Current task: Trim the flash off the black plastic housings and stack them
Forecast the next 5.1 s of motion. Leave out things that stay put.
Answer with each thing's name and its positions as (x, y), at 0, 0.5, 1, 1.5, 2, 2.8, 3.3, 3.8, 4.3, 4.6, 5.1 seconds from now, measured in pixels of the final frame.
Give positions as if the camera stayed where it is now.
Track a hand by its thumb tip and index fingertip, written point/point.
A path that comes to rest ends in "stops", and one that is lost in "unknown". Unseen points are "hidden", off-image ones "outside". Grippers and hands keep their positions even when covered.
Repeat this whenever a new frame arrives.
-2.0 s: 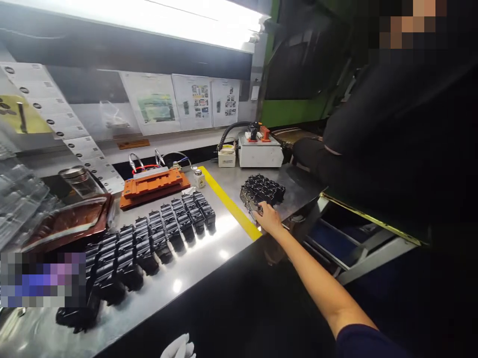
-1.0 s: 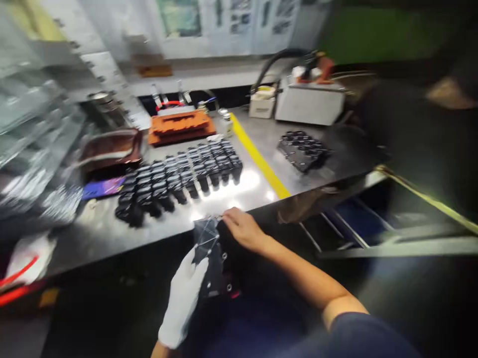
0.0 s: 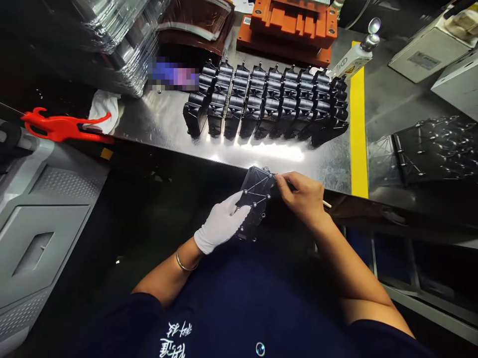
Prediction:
black plastic housing: (252, 203) (253, 204) (253, 203) (252, 199) (253, 199) (252, 198) (245, 236) (235, 196) (227, 212) (227, 214) (227, 218)
slim metal trimming knife: (302, 190) (302, 196) (299, 207) (300, 204) (301, 203) (297, 208) (292, 226) (277, 216) (247, 219) (245, 216) (248, 213)
left hand: (252, 208)/(253, 192) (250, 208)/(253, 193) (250, 207)/(252, 192) (249, 201)/(249, 188) (250, 200)/(250, 187) (250, 200)/(250, 187) (237, 230)/(243, 221) (236, 210)/(233, 207) (223, 201)/(225, 191) (223, 207)/(228, 191) (224, 211)/(223, 199)
right hand: (278, 177)/(279, 183) (280, 180)/(280, 186) (275, 200)/(275, 202) (276, 194)/(277, 199) (276, 190)/(277, 195) (271, 195)/(271, 201) (265, 219)/(262, 214) (273, 196)/(268, 193) (250, 220)/(242, 221) (245, 218)/(241, 219) (247, 215)/(244, 218)

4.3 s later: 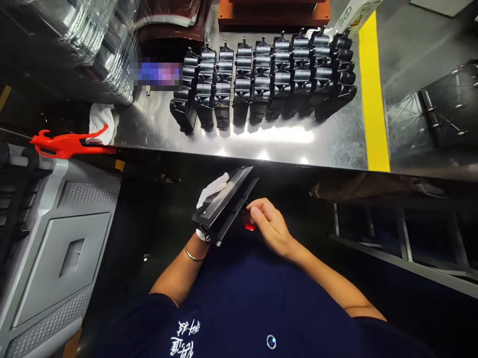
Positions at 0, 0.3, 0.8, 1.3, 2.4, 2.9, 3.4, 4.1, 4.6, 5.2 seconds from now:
black plastic housing: (228, 205) (227, 207) (227, 211) (223, 213) hidden (203, 199) (200, 196) (203, 187) (223, 190) (235, 220)
slim metal trimming knife: (250, 210) (248, 207) (251, 204) (266, 188) (250, 190) (247, 199) (252, 192) (255, 196) (252, 226) (277, 188)
left hand: (222, 194)/(225, 184) (222, 201)/(226, 184) (223, 204)/(222, 192) (226, 206)/(221, 191) unknown
right hand: (253, 210)/(246, 212) (247, 209)/(244, 211) (249, 206)/(247, 209) (264, 193)/(262, 190) (249, 193)/(248, 199) (247, 198)/(245, 203) (252, 194)/(250, 200) (256, 197)/(249, 196) (252, 228)/(245, 228) (270, 188)/(265, 187)

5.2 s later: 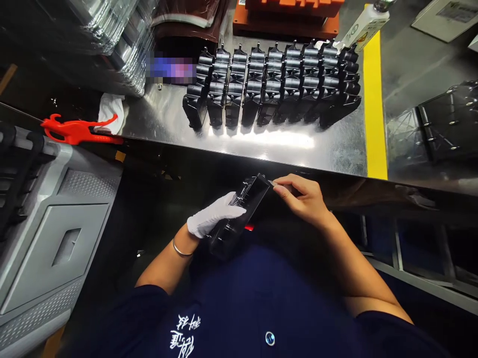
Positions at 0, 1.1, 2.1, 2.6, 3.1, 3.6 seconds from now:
black plastic housing: (240, 215) (232, 228) (235, 230) (234, 235) (233, 226) (232, 225)
slim metal trimming knife: (281, 187) (303, 201) (298, 206) (307, 213) (304, 202) (306, 205)
left hand: (248, 211)/(251, 204) (243, 222)/(251, 224) (245, 227)/(253, 226) (244, 225)/(251, 223) (241, 223)/(248, 217) (241, 222)/(247, 215)
right hand: (274, 187)/(269, 186) (282, 219)/(276, 215) (287, 215)/(288, 220) (279, 224)/(294, 231) (277, 201)/(280, 209) (277, 206)/(284, 215)

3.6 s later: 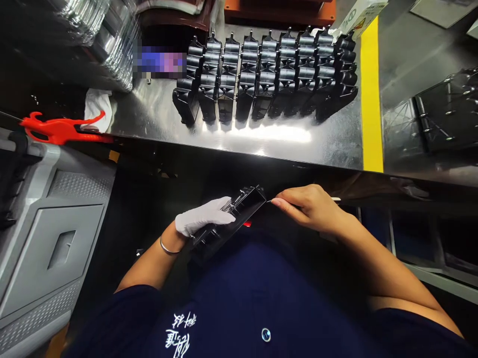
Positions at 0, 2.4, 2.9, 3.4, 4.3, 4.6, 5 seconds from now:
black plastic housing: (228, 223) (236, 219) (234, 224) (238, 214) (243, 200) (245, 203) (247, 203)
slim metal trimming knife: (302, 201) (272, 185) (285, 182) (296, 189) (292, 201) stops
left hand: (236, 220)/(244, 213) (247, 216)/(250, 209) (245, 211)/(254, 215) unknown
right hand: (273, 203)/(281, 211) (267, 185)/(260, 191) (283, 185)/(272, 192) (275, 195)/(274, 195) (263, 206)/(280, 211) (264, 214)/(283, 214) (264, 215)/(286, 219)

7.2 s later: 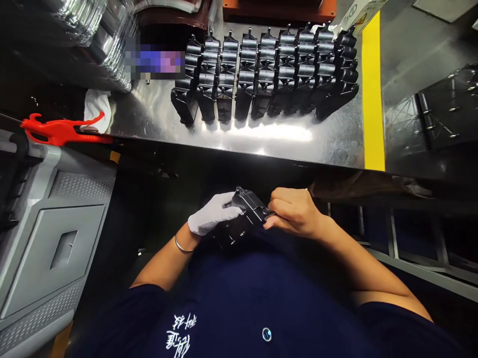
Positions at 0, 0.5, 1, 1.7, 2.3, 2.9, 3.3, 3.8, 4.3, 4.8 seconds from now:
black plastic housing: (240, 217) (241, 217) (250, 188) (227, 173) (227, 179) (236, 191) (239, 196) (237, 202) (238, 199) (236, 196)
slim metal trimming knife: (281, 209) (286, 210) (290, 188) (258, 196) (278, 193) (275, 190) (283, 184) (267, 189) (276, 227) (278, 214)
left hand: (243, 212)/(250, 203) (246, 214)/(246, 203) (234, 186)/(223, 171) (214, 172)/(229, 167) (227, 179)/(232, 171) (238, 188)/(244, 183) (238, 198)/(242, 195) (237, 202)/(244, 195) (241, 209)/(247, 192) (240, 202)/(246, 193)
right hand: (263, 227)/(275, 217) (270, 231)/(286, 225) (267, 189)/(269, 185) (257, 200)/(248, 196) (276, 194)/(263, 189) (268, 193)/(267, 191) (279, 186)/(277, 187) (268, 193)/(264, 197) (260, 243)/(281, 234) (261, 229)/(274, 222)

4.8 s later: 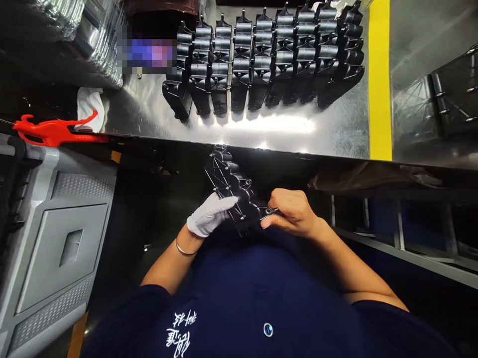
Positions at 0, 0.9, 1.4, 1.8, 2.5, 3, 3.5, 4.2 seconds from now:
black plastic housing: (235, 192) (240, 194) (251, 189) (222, 179) (232, 188) (230, 192) (231, 193) (236, 193)
slim metal trimming knife: (278, 210) (288, 201) (309, 186) (272, 193) (274, 199) (267, 204) (272, 201) (273, 186)
right hand: (260, 226)/(274, 218) (280, 203)/(279, 205) (276, 195)/(277, 173) (258, 195)/(251, 188) (261, 186)/(261, 194) (260, 215)/(259, 209) (257, 217)/(272, 209) (269, 189)/(268, 196)

